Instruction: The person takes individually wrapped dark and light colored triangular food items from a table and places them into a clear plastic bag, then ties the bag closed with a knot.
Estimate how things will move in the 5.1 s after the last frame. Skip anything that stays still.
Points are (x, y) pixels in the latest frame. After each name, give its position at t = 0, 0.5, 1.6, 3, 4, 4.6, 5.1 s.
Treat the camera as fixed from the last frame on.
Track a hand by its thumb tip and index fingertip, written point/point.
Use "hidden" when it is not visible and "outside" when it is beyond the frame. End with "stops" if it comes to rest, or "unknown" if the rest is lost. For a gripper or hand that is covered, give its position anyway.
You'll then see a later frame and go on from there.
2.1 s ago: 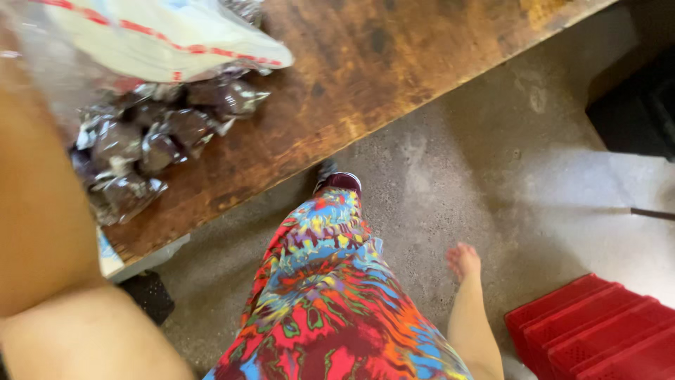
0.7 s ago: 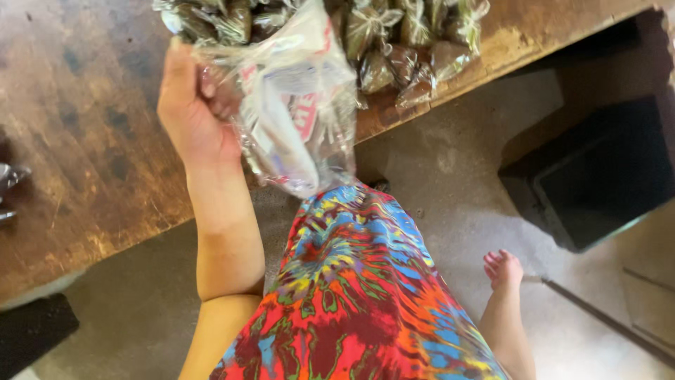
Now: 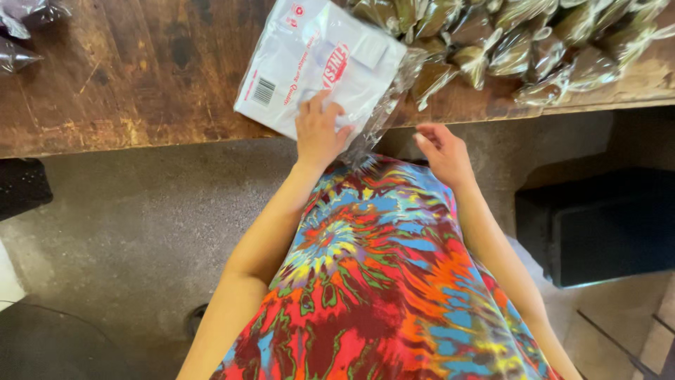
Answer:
pack of white plastic bags with red print: (322, 74) (326, 83) (314, 89) (366, 62) stops
translucent white plastic carrier bag: hidden hidden hidden (615, 158) (353, 172) (194, 256) (165, 274)
left hand: (349, 130)/(339, 115) (382, 152)/(378, 132) (350, 124)/(344, 121) (466, 132)/(472, 131) (286, 198)/(288, 198) (150, 296)/(154, 297) (156, 309)/(159, 309)
right hand: (422, 141)/(424, 131) (387, 118)/(380, 106) (358, 111)/(357, 116) outside (431, 124)/(430, 123) (174, 181)/(176, 170) (10, 137)/(24, 137)

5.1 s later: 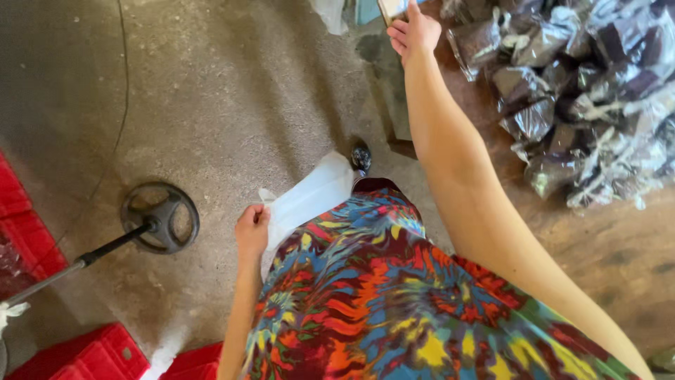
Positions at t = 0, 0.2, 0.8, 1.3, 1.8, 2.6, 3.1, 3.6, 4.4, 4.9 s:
translucent white plastic carrier bag: (309, 197) (286, 194) (314, 176) (426, 282) (539, 367) (560, 372) (537, 337) (473, 251) (543, 247) (548, 351)
small flat white and blue packet: (395, 8) outside (442, 202) (439, 372) hidden hidden hidden hidden hidden hidden
left hand: (269, 209)/(266, 210) (267, 209)/(265, 212) (309, 192)/(308, 190) (432, 285)/(422, 284) (523, 379)/(520, 374) (562, 366)/(562, 357) (507, 291)/(509, 296) (402, 257)/(415, 237) (569, 214)/(580, 205) (549, 319)/(556, 328)
right hand: outside/(408, 8) (403, 2)/(396, 16) (461, 210)/(468, 212) (447, 375)/(448, 372) outside outside/(590, 377) (560, 367)/(567, 357) (536, 271)/(528, 264) (505, 285)/(502, 294) outside

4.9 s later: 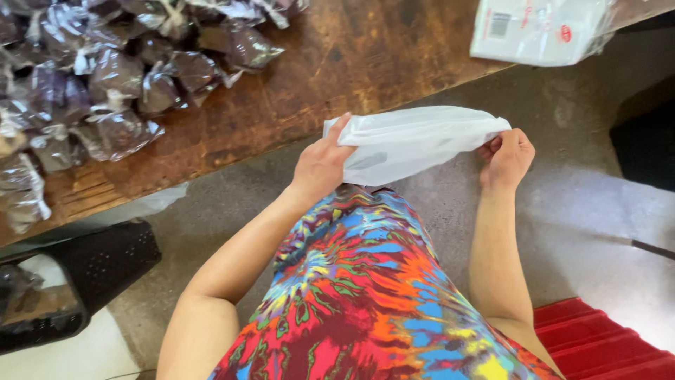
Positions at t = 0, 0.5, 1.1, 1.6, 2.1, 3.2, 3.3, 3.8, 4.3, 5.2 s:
translucent white plastic carrier bag: (411, 142) (463, 96) (492, 31) (477, 47) (493, 62) (486, 67) (483, 66) (474, 73) (474, 66) (502, 21)
wrapped dark purple food pieces: hidden hidden hidden hidden hidden hidden hidden outside (367, 6) (418, 9)
left hand: (339, 158)/(357, 147) (383, 117)/(391, 90) (405, 61)/(408, 9) (399, 71)/(414, 38) (297, 23)/outside outside outside outside (378, 18)/outside (413, 13)/outside
right hand: (503, 129)/(502, 142) (561, 85)/(558, 80) (613, 49)/(614, 35) (559, 36)/(568, 35) (597, 10)/outside (582, 22)/(577, 8) (579, 22)/(573, 11) (561, 28)/(558, 12) (551, 9)/(559, 16) outside

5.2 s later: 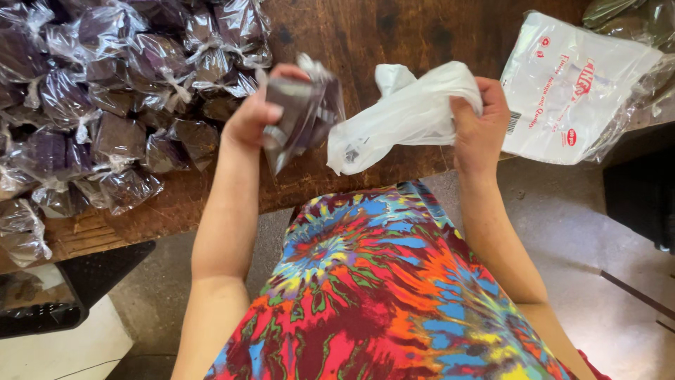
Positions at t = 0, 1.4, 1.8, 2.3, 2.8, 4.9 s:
translucent white plastic carrier bag: (406, 114) (413, 129) (409, 131) (421, 129) (439, 113) (490, 123)
wrapped dark purple food pieces: hidden (288, 145) (270, 144) (324, 209) hidden hidden
left hand: (286, 122)/(306, 83) (307, 158)/(285, 130) (287, 158)/(254, 131) (295, 222)/(352, 166) (438, 212)/(453, 156) unknown
right hand: (456, 95)/(464, 86) (496, 135)/(503, 108) (478, 149)/(491, 118) (499, 169)/(524, 126) (531, 177)/(553, 116) (607, 171)/(624, 147)

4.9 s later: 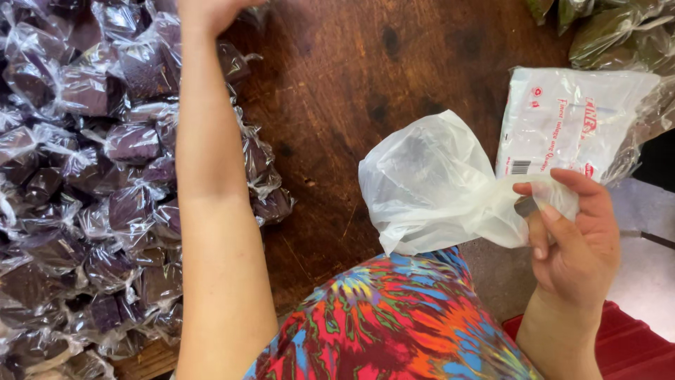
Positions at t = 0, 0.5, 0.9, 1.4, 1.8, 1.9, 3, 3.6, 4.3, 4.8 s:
translucent white plastic carrier bag: (443, 185) (458, 173) (493, 189) (467, 213) (441, 217) (445, 218) (450, 233) (452, 220) (463, 219) (489, 227)
wrapped dark purple food pieces: hidden (294, 25) (462, 256) (394, 221) (375, 233) (385, 231) hidden hidden hidden hidden
wrapped dark purple food pieces: hidden hidden hidden hidden hidden hidden hidden hidden (204, 129) (235, 180)
right hand: (552, 210)/(560, 185) (550, 214)/(562, 175) (577, 247)/(582, 181) (592, 261)/(617, 211) (564, 267)/(577, 234) (572, 266)/(583, 242) (601, 273)/(598, 247) (608, 259)/(606, 239) (616, 253)/(617, 234) (645, 308)/(661, 207)

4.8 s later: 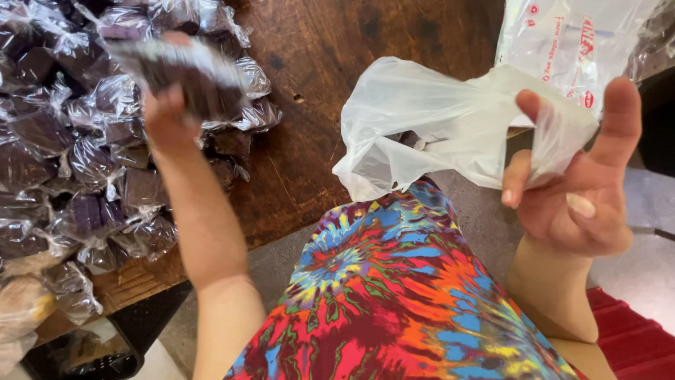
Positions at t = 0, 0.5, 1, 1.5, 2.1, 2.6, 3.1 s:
translucent white plastic carrier bag: (438, 127) (450, 131) (463, 118) (589, 227) outside hidden hidden
wrapped dark purple food pieces: (185, 76) (428, 134) hidden hidden hidden hidden hidden
left hand: (184, 82)/(179, 36) (420, 120)/(432, 129) (368, 142)/(363, 105) (494, 213)/(539, 157) (613, 191)/(641, 159) (664, 63)/outside outside
right hand: (578, 200)/(617, 95) (549, 250)/(553, 134) outside/(651, 109) outside outside unknown

